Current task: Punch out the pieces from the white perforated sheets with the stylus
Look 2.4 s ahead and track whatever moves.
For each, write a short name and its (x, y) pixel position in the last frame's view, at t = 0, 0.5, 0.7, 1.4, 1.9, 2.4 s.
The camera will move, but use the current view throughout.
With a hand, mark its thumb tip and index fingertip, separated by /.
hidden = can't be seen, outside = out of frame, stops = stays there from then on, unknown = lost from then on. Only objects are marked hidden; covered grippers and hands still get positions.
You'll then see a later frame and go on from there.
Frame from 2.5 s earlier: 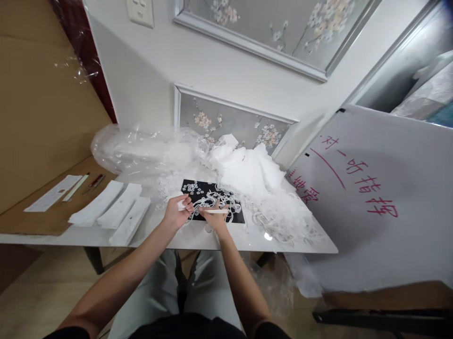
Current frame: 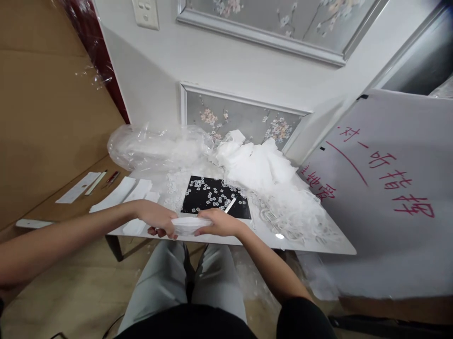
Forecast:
stack of white strips: (190, 224) (211, 227) (211, 226) (169, 214) (142, 215) (143, 219)
left hand: (172, 237)/(176, 238) (199, 229)/(200, 226) (199, 231)/(202, 222) (155, 228)/(155, 215) (137, 227)/(133, 229) (137, 235)/(128, 237)
right hand: (196, 236)/(197, 225) (222, 234)/(220, 222) (223, 233)/(223, 219) (181, 195)/(185, 194) (148, 198)/(155, 192) (155, 207)/(158, 199)

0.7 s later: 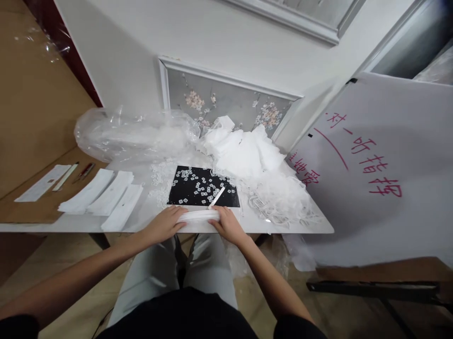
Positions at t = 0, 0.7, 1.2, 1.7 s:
stack of white strips: (198, 217) (151, 208) (122, 210) (123, 214)
stack of white strips: (122, 207) (122, 207) (122, 207) (121, 218)
left hand: (186, 222)/(189, 213) (135, 224)/(135, 209) (116, 222)/(113, 225) (117, 232)/(107, 234)
right hand: (210, 222)/(210, 209) (164, 187)/(169, 186) (129, 191)/(137, 184) (136, 201)/(140, 192)

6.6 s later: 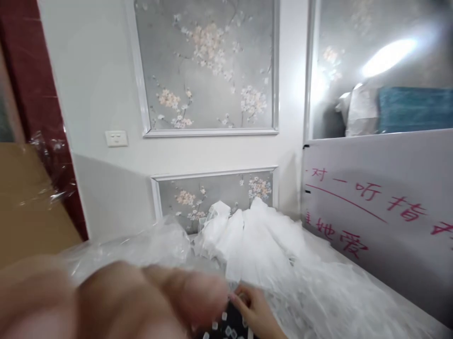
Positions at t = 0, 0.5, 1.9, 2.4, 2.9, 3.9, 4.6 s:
white stylus: hidden hidden hidden (245, 264) (257, 271) (293, 290) (301, 282)
white perforated sheet: (248, 245) (247, 251) (214, 264) outside outside (209, 287) (213, 286)
right hand: (233, 294)/(234, 303) outside unknown

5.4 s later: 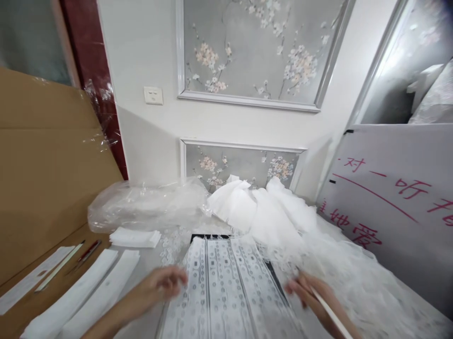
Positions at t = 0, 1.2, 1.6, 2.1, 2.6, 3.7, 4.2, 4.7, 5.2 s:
white stylus: hidden (217, 233) (216, 236) (212, 237) (212, 237) (206, 250) (213, 241) (219, 233) (224, 237)
left hand: (179, 290)/(184, 284) (192, 235)/(189, 230) (192, 235)/(187, 230) (191, 235)/(187, 230) (191, 235)/(187, 231) (191, 236)/(188, 233) (191, 236)/(189, 234) stops

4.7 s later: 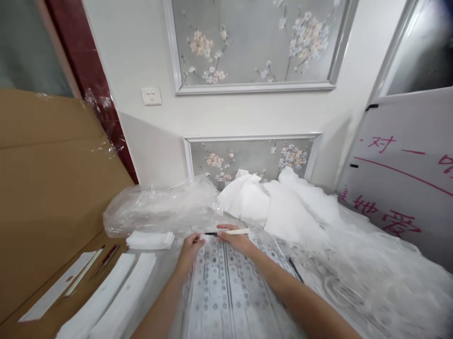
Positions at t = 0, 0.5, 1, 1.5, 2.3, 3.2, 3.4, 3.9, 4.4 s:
white stylus: (232, 232) (238, 236) (234, 238) (232, 238) (229, 261) (235, 245) (234, 239) stops
left hand: (206, 238)/(204, 237) (206, 236)/(204, 236) (211, 235)/(208, 237) (212, 235)/(209, 238) (212, 236)/(210, 239) (212, 235)/(212, 236) stops
right hand: (219, 231)/(217, 227) (223, 232)/(221, 229) (220, 234)/(217, 233) (220, 235)/(216, 233) (215, 247)/(211, 239) (218, 237)/(219, 233) (221, 233)/(221, 234) stops

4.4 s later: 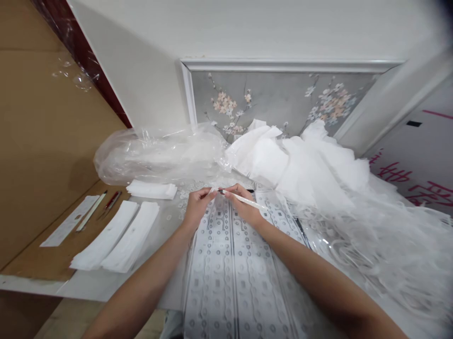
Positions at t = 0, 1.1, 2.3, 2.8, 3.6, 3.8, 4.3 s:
white stylus: (242, 199) (240, 208) (247, 199) (249, 193) (246, 195) (245, 204) (245, 202)
left hand: (218, 191)/(219, 191) (218, 192)/(220, 192) (211, 191)/(209, 192) (221, 192)/(216, 188) (220, 193)/(214, 189) (220, 194)/(215, 192) (222, 198)/(217, 200)

